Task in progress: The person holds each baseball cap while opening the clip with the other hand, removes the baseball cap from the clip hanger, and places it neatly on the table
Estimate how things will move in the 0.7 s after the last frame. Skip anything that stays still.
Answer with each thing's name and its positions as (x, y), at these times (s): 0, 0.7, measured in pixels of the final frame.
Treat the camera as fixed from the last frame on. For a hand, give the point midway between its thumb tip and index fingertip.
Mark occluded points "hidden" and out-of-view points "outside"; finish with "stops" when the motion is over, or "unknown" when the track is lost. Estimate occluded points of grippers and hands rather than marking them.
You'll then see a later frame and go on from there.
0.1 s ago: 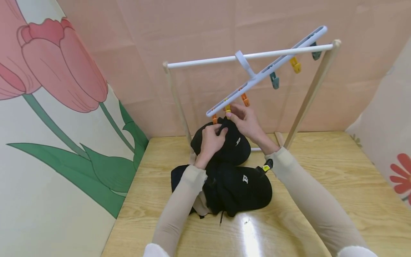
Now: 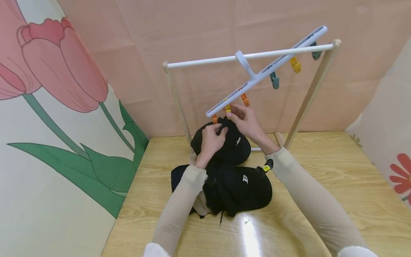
right hand: (234, 109) (243, 114)

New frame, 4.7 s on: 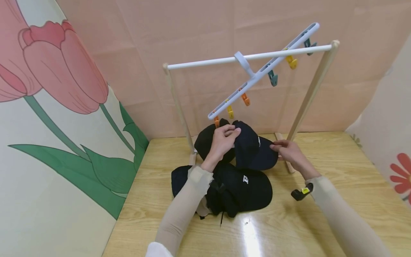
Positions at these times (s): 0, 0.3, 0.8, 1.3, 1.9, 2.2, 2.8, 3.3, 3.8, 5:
navy baseball cap: (253, 148) (256, 149) (258, 149) (261, 150) (264, 152) (265, 153) (267, 157) (267, 159) (267, 163) (265, 169)
left hand: (247, 128) (249, 130) (250, 132) (252, 133) (252, 135) (252, 136) (254, 141) (254, 144) (254, 148) (252, 155)
right hand: (280, 144) (283, 144) (286, 142) (288, 141) (293, 142) (294, 143) (295, 146) (296, 148) (295, 152) (293, 157)

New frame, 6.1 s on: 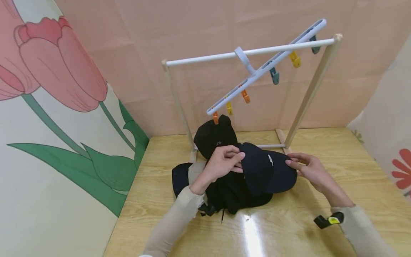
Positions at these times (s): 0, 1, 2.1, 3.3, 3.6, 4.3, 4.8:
navy baseball cap: (265, 170) (261, 172) (260, 177) (259, 181) stops
left hand: (252, 156) (247, 160) (245, 165) (246, 169) (247, 170) (249, 174) (247, 174)
right hand: (294, 158) (292, 161) (289, 166) (288, 171) (288, 172) stops

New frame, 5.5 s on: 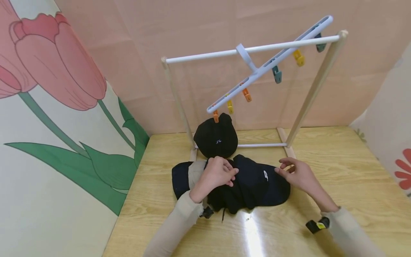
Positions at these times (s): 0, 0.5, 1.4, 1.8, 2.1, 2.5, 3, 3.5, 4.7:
left hand: (244, 173) (239, 167) (227, 153) (224, 146) (221, 142) (215, 135) (211, 128) (212, 125) (217, 121)
right hand: (285, 166) (277, 159) (261, 149) (256, 142) (253, 138) (247, 133) (241, 129) (235, 126) (225, 116)

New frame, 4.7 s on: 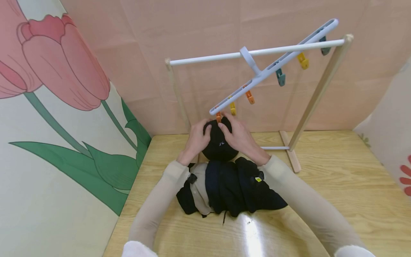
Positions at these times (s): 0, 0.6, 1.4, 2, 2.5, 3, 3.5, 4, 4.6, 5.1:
pale blue clip hanger: (266, 73) (266, 73) (265, 73) (266, 73) (265, 73) (266, 75) (257, 83) stops
left hand: (220, 123) (220, 123) (220, 122) (220, 123) (220, 124) (220, 124) (219, 123) (218, 122) (213, 117) (211, 116)
right hand: (228, 118) (224, 115) (223, 116) (223, 114) (222, 113) (221, 113) (220, 114) (225, 113) (229, 115) (234, 117)

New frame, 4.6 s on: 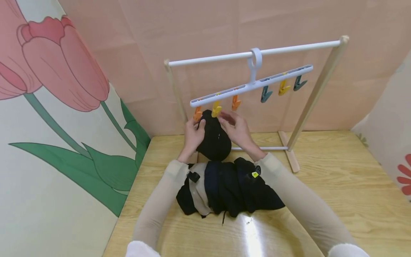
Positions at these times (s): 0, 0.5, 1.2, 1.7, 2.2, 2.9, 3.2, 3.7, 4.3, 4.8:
black baseball cap: (214, 138) (214, 138) (214, 139) (214, 137) (216, 135) (222, 135) (225, 136) (230, 138) (235, 140) (244, 142)
left hand: (212, 118) (210, 116) (209, 116) (207, 114) (207, 117) (208, 117) (209, 119) (213, 122) (218, 125) (225, 127)
right hand: (228, 115) (232, 118) (239, 129) (239, 134) (243, 129) (252, 128) (255, 127) (261, 128) (268, 130) (278, 130)

